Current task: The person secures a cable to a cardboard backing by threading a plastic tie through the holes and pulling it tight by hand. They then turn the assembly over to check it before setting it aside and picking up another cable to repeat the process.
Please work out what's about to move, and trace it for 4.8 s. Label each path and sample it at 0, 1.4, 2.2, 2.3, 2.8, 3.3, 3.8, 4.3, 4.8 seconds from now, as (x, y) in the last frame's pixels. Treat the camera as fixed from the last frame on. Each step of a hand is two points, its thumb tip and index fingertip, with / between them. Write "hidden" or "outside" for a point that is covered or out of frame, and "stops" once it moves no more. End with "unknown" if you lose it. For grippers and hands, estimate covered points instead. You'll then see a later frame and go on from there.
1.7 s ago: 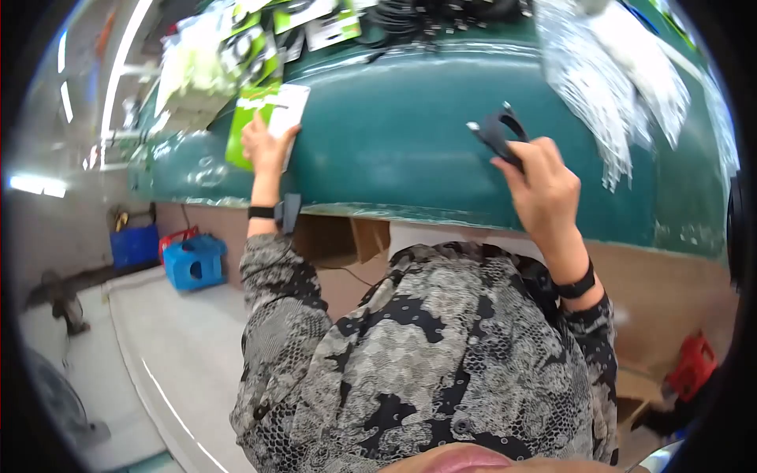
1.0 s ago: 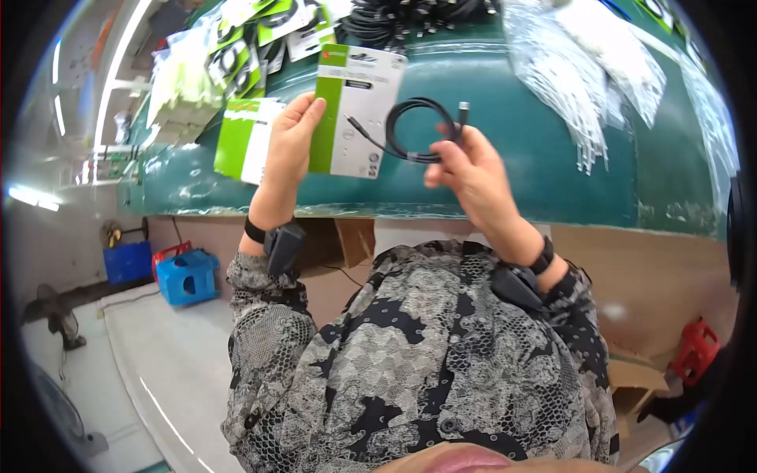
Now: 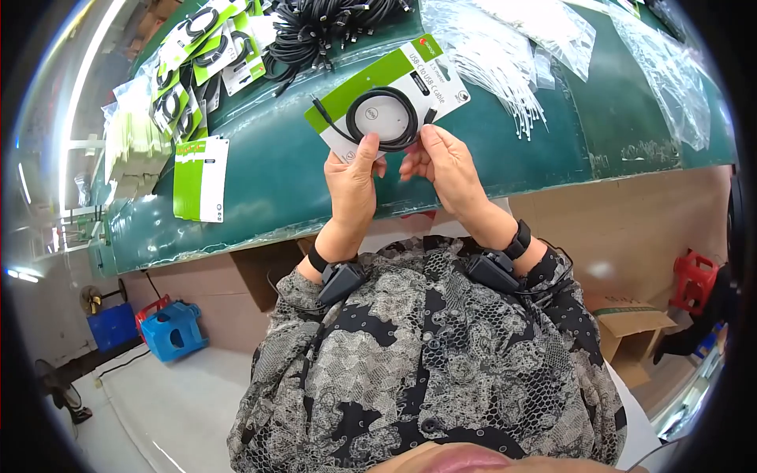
green and white backing card: (388, 101) (398, 126) (408, 141) (411, 146) (418, 150) (421, 144) (409, 114) (398, 84) (389, 85)
coiled black USB cable: (381, 119) (392, 137) (409, 130) (405, 133) (406, 136) (406, 131) (381, 107) (382, 97) (368, 100)
white plastic zip tie: hidden hidden hidden hidden hidden hidden (503, 143) (421, 146) (402, 133)
left hand: (371, 136)/(369, 129) (372, 147)/(377, 137) (395, 153)/(399, 137) (398, 153)/(401, 139) (401, 153)/(404, 141) (399, 149)/(398, 134) (372, 126)/(375, 114) (364, 115)/(383, 110) (361, 117)/(383, 110)
right hand: (419, 133)/(410, 141) (432, 156)/(417, 146) (437, 154)/(421, 146) (433, 157)/(417, 149) (431, 161)/(418, 152) (499, 75)/(504, 74) (496, 133)/(489, 119) (451, 155)/(452, 147) (435, 141)/(435, 137)

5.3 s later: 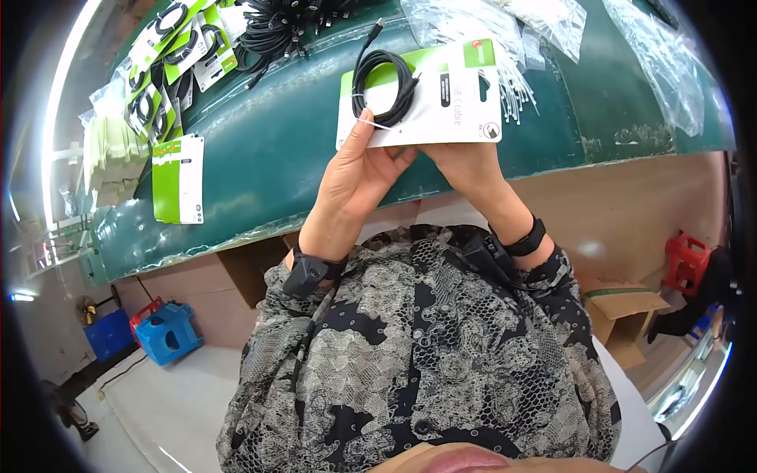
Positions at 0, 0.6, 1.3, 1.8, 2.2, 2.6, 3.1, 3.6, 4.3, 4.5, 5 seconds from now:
green and white backing card: (419, 95) (412, 104) (382, 100) (389, 109) (419, 146) (448, 177) (454, 180) (459, 177) (468, 201) (472, 204) (465, 211)
coiled black USB cable: (383, 89) (386, 91) (372, 90) (386, 105) (447, 139) (535, 188) (528, 223) (516, 219) hidden hidden hidden
white plastic zip tie: (374, 124) (391, 139) (411, 158) (414, 170) hidden hidden hidden hidden hidden hidden hidden
left hand: (362, 112)/(382, 99) (374, 116)/(377, 101) (366, 119)/(360, 101) (375, 133)/(376, 117) (392, 162)/(389, 139) (412, 195)/(424, 174) (417, 200)/(422, 179) (408, 197)/(397, 174) (416, 221)/(412, 202) (418, 223)/(418, 206) (418, 224)/(418, 208)
right hand: (415, 130)/(411, 112) (425, 133)/(428, 108) (454, 179)/(453, 169) (419, 149)/(409, 141) (427, 173)/(416, 164) (430, 176)/(424, 151) (452, 208)/(448, 181) (410, 163)/(392, 155) (445, 222)/(425, 209) (443, 226)/(422, 212) (428, 200)/(395, 190)

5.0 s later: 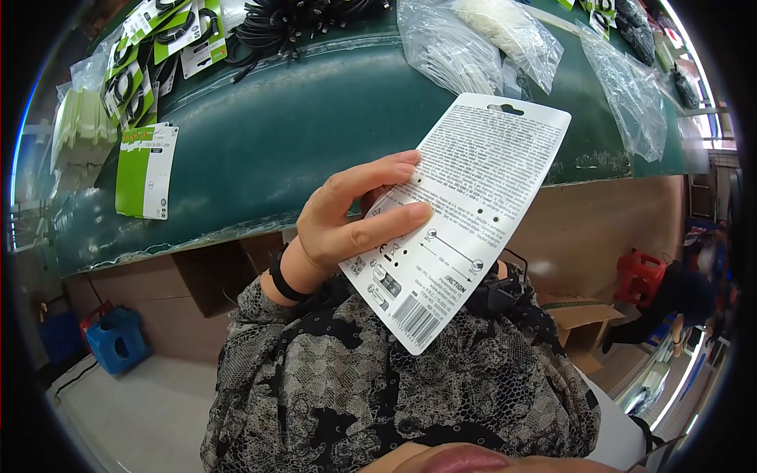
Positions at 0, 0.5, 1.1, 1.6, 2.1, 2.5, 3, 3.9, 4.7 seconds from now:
green and white backing card: (455, 215) (449, 208) (375, 103) (373, 107) (373, 109) (368, 109) (369, 110) (370, 115) (394, 130)
coiled black USB cable: hidden hidden (382, 109) (388, 115) (380, 113) (380, 114) (383, 115) (384, 119) (387, 131)
white plastic zip tie: hidden hidden (407, 168) (419, 140) (390, 115) (394, 132) (393, 138) (392, 147) (387, 165)
left hand: (413, 224)/(426, 206) (415, 214)/(423, 192) (368, 125)/(364, 113) (370, 138)/(363, 120) (371, 139)/(363, 120) (370, 139)/(361, 119) (370, 142)/(363, 124) (367, 145)/(362, 129) (365, 157)/(372, 135)
right hand: (417, 205)/(385, 195) (431, 191)/(395, 183) (405, 169)/(413, 167) (405, 143)/(409, 133) (405, 127)/(408, 120) (411, 141)/(407, 132) unknown

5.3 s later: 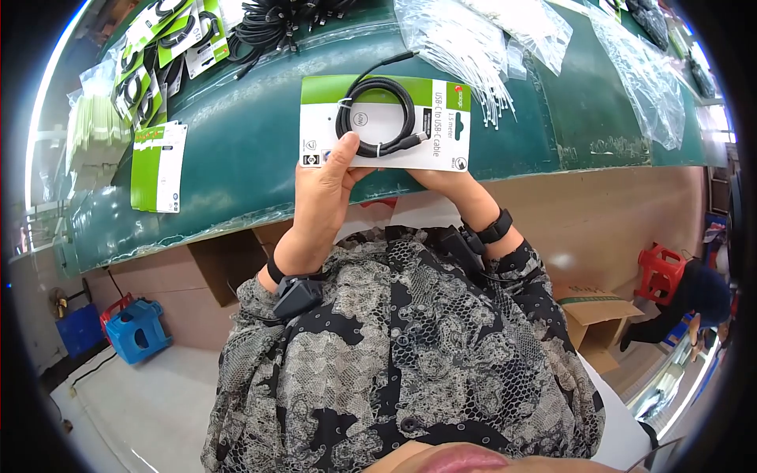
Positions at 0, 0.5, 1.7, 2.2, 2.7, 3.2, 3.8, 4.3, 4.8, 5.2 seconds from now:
green and white backing card: (386, 122) (378, 132) (415, 164) (390, 112) (376, 112) (387, 116) (391, 115) (346, 87) (345, 49) (345, 25)
coiled black USB cable: (376, 116) (380, 130) (417, 172) (393, 114) (393, 110) (405, 115) (410, 114) (356, 83) (355, 45) (341, 22)
white plastic zip tie: (378, 149) (362, 157) (408, 201) (407, 91) (389, 85) (405, 88) (410, 87) (347, 61) (347, 23) (331, 5)
white plastic zip tie: hidden hidden hidden hidden hidden hidden hidden hidden (482, 75) (394, 70)
left hand: (351, 137)/(356, 118) (345, 139)/(349, 124) (340, 170)/(369, 146) (359, 119)/(374, 110) (369, 133)/(365, 115) (381, 138)/(375, 118) (387, 136)/(375, 117) (332, 102)/(319, 87) (328, 58)/(324, 45) (307, 43)/(313, 34)
right hand: (389, 158)/(383, 137) (379, 165)/(369, 137) (424, 99)/(411, 106) (391, 139)/(396, 124) (403, 147)/(396, 126) (408, 146)/(415, 85) (414, 143)/(416, 119) (460, 77)/(466, 73) (486, 74)/(487, 67) (417, 77)/(412, 73)

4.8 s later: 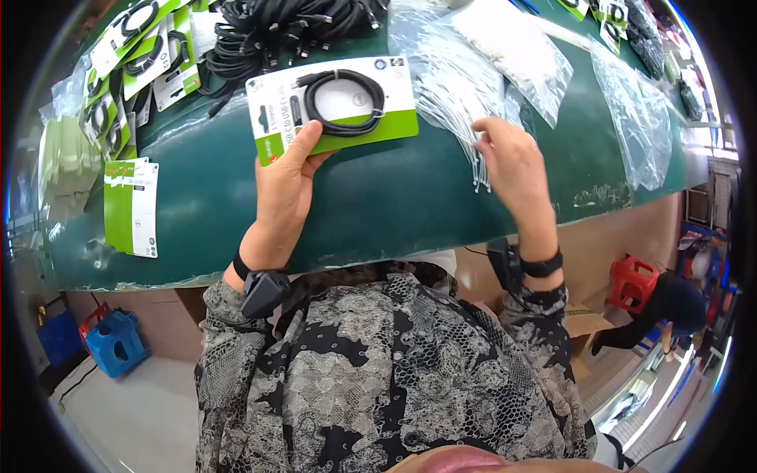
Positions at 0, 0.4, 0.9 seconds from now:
green and white backing card: (332, 108) (334, 81) (338, 98)
coiled black USB cable: (344, 103) (330, 75) (309, 112)
white plastic zip tie: (336, 74) (319, 51) (364, 124)
white plastic zip tie: (480, 142) (388, 144) (337, 165)
left hand: (313, 122)/(308, 99) (288, 102)/(295, 87) (273, 141)/(297, 130)
right hand: (484, 141)/(486, 134) (413, 155)/(408, 151) (368, 169)/(359, 166)

